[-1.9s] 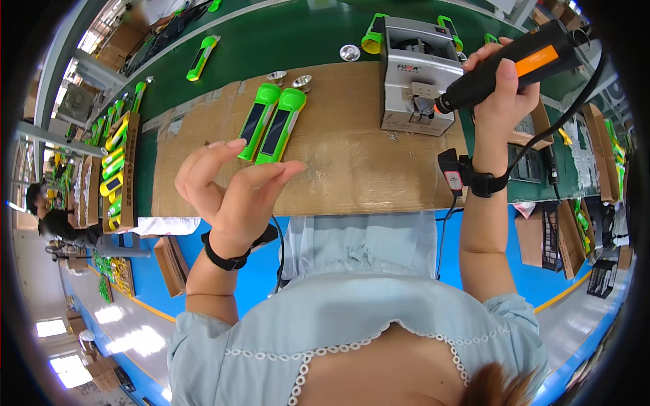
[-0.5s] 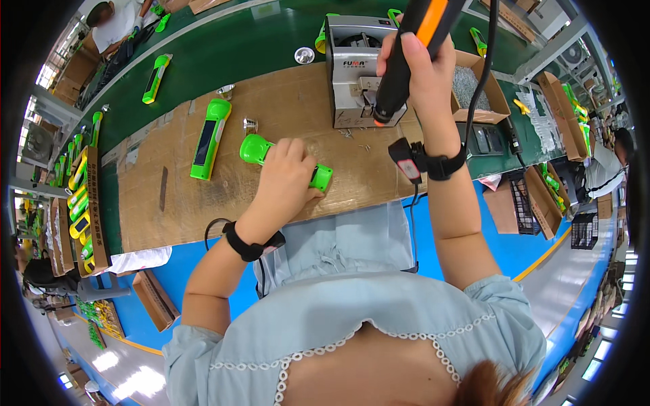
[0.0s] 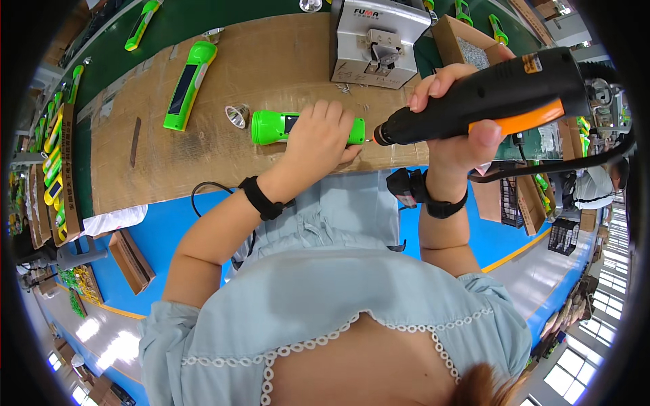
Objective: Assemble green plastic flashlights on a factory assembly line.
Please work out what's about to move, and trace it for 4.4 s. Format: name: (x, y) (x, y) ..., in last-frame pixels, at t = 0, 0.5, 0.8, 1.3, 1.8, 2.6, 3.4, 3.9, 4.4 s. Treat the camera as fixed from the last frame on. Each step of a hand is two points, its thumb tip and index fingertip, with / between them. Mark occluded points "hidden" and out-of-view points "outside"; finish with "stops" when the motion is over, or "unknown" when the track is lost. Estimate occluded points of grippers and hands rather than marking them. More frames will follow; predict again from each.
black and orange electric screwdriver: (482, 98) (447, 97) (445, 98) (515, 70) outside (455, 57) (427, 53) (427, 57) (431, 62)
right hand: (489, 130)/(481, 54) (436, 120)/(460, 50) (426, 117)/(453, 49) (533, 77)/(535, 32) outside (447, 58)/(461, 8) (406, 52)/(423, 8) (403, 60)/(424, 11) (408, 67)/(435, 31)

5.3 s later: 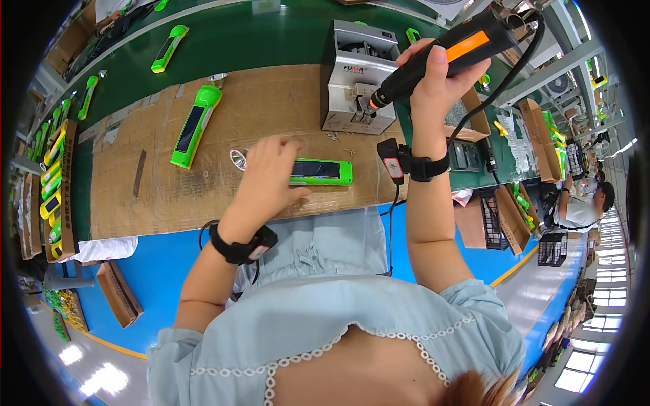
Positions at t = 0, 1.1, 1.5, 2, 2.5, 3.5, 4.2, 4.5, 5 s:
black and orange electric screwdriver: (447, 58) (382, 95) (380, 96) (374, 102) (373, 101) (370, 93) (356, 87) (451, 95) (442, 62)
green solar flashlight: (303, 171) (322, 175) (323, 177) (329, 184) (329, 185) (322, 177) (319, 176) (328, 173) (325, 175)
left hand: (306, 187)/(302, 147) (320, 190)/(308, 164) (318, 192)/(308, 161) (308, 205)/(314, 172) (305, 202)/(314, 174) (318, 189)/(312, 156) (315, 187)/(307, 158) (317, 187)/(310, 160) (315, 190)/(310, 163)
right hand: (437, 45)/(461, 38) (355, 107)/(386, 63) (367, 104)/(376, 69) (353, 98)/(372, 75) (343, 96)/(373, 62) (354, 102)/(373, 52) (325, 107)/(334, 57) (456, 96)/(437, 52) (435, 51)/(431, 40)

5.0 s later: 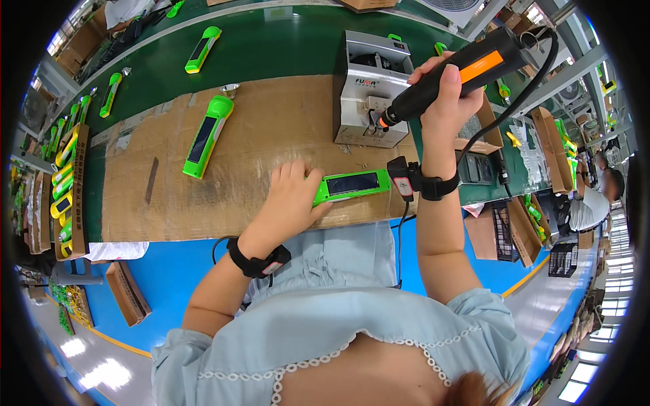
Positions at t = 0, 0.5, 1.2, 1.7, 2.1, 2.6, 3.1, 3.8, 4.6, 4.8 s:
black and orange electric screwdriver: (455, 76) (439, 87) (405, 137) (389, 141) (385, 144) (383, 148) (463, 162) (465, 142) (462, 115) (465, 119)
green solar flashlight: (337, 187) (338, 187) (328, 190) (324, 190) (323, 189) (325, 192) (277, 138) (304, 47) stops
green solar flashlight: (202, 49) (202, 49) (202, 49) (202, 49) (202, 49) (202, 49) (202, 49) (220, 42) (272, 148) (273, 142)
left hand: (326, 204)/(322, 176) (325, 203)/(321, 176) (326, 203)/(323, 172) (325, 202)/(324, 172) (328, 200)/(322, 172) (321, 202)/(318, 174) (276, 157)/(262, 143) (220, 57)/(218, 57) (307, 199)/(311, 184) (310, 187)/(316, 178)
right hand: (448, 65)/(444, 53) (435, 78)/(420, 68) (380, 156)/(381, 116) (365, 163)/(368, 122) (368, 164)/(366, 125) (376, 166)/(373, 120) (458, 175)/(451, 137) (453, 155)/(452, 124) (465, 117)/(461, 90) (470, 118)/(465, 92)

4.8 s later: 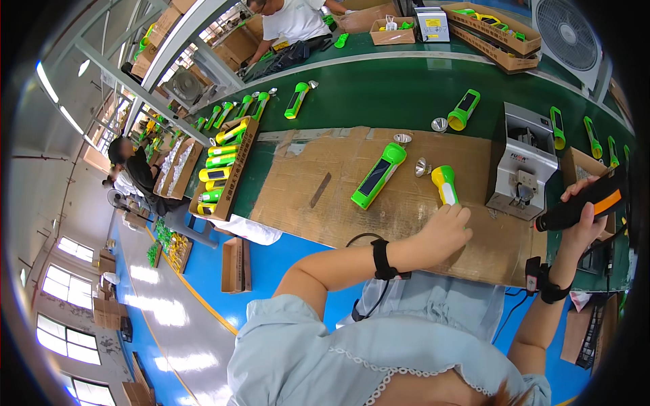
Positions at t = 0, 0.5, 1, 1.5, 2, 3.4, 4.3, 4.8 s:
black and orange electric screwdriver: (584, 203) (593, 159) (570, 159) (573, 208) (560, 219) (571, 154) (546, 179) (545, 182)
green solar flashlight: (448, 195) (467, 226) (472, 230) (469, 226) (466, 228) (467, 229) (464, 232) (461, 228)
left hand: (457, 238)/(464, 232) (474, 260)/(481, 240) (460, 252)/(466, 226) (461, 245)/(467, 219) stops
right hand: (587, 203)/(588, 176) (585, 147)/(587, 131) (565, 148)/(570, 139) (551, 225)/(553, 184) (535, 237)/(543, 196) (564, 137)/(567, 132) (528, 183)/(530, 161) (523, 184)/(529, 169)

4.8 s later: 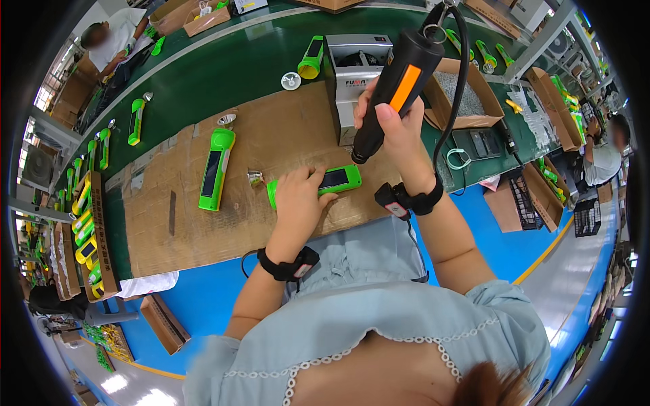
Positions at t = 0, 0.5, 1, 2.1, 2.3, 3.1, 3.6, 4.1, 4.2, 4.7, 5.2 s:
black and orange electric screwdriver: (396, 93) (380, 98) (446, 67) (355, 125) (329, 133) (308, 136) (451, 53) (426, 58) (419, 77) (431, 60) (406, 98)
green solar flashlight: (314, 185) (313, 186) (314, 185) (311, 185) (311, 185) (310, 190) (315, 185) (315, 186) (316, 186) (340, 188) (345, 187)
left hand: (333, 197)/(325, 168) (333, 196)/(325, 167) (336, 194)/(330, 168) (310, 198)/(293, 173) (316, 198)/(299, 175) (315, 198)/(296, 172) (305, 202)/(297, 178) (292, 205)/(290, 180) (294, 204)/(291, 180) (326, 203)/(324, 177) (332, 207)/(327, 177)
right hand: (369, 106)/(371, 88) (355, 117)/(354, 102) (425, 66)/(426, 49) (344, 152)/(328, 103) (308, 160)/(302, 115) (276, 186)/(283, 141) (439, 41)/(441, 32) (409, 53)/(409, 44) (418, 72)/(400, 59) (414, 49)/(421, 42) (408, 110)/(380, 79)

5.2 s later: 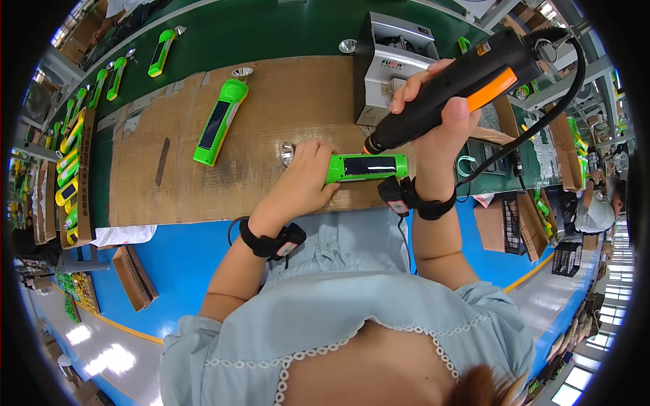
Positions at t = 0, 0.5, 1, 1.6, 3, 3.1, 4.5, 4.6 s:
black and orange electric screwdriver: (454, 91) (416, 83) (395, 80) (386, 85) (459, 149) (465, 153) (479, 57) (480, 60)
green solar flashlight: (355, 166) (349, 168) (344, 169) (350, 178) (347, 10) stops
green solar flashlight: (219, 122) (219, 122) (219, 122) (219, 122) (219, 122) (228, 123) (336, 149) (336, 149)
left hand: (335, 185)/(337, 153) (335, 183)/(337, 151) (335, 182)/(336, 149) (335, 182)/(332, 153) (290, 59)/(268, 45) (256, 82)/(240, 66) (329, 167)/(323, 137) (329, 167)/(323, 138)
right hand: (458, 103)/(428, 66) (397, 96)/(383, 66) (370, 97)/(359, 71) (356, 110)/(354, 77) (428, 176)/(439, 130) (437, 175)/(442, 131) (451, 48)/(459, 45) (453, 50)/(459, 47)

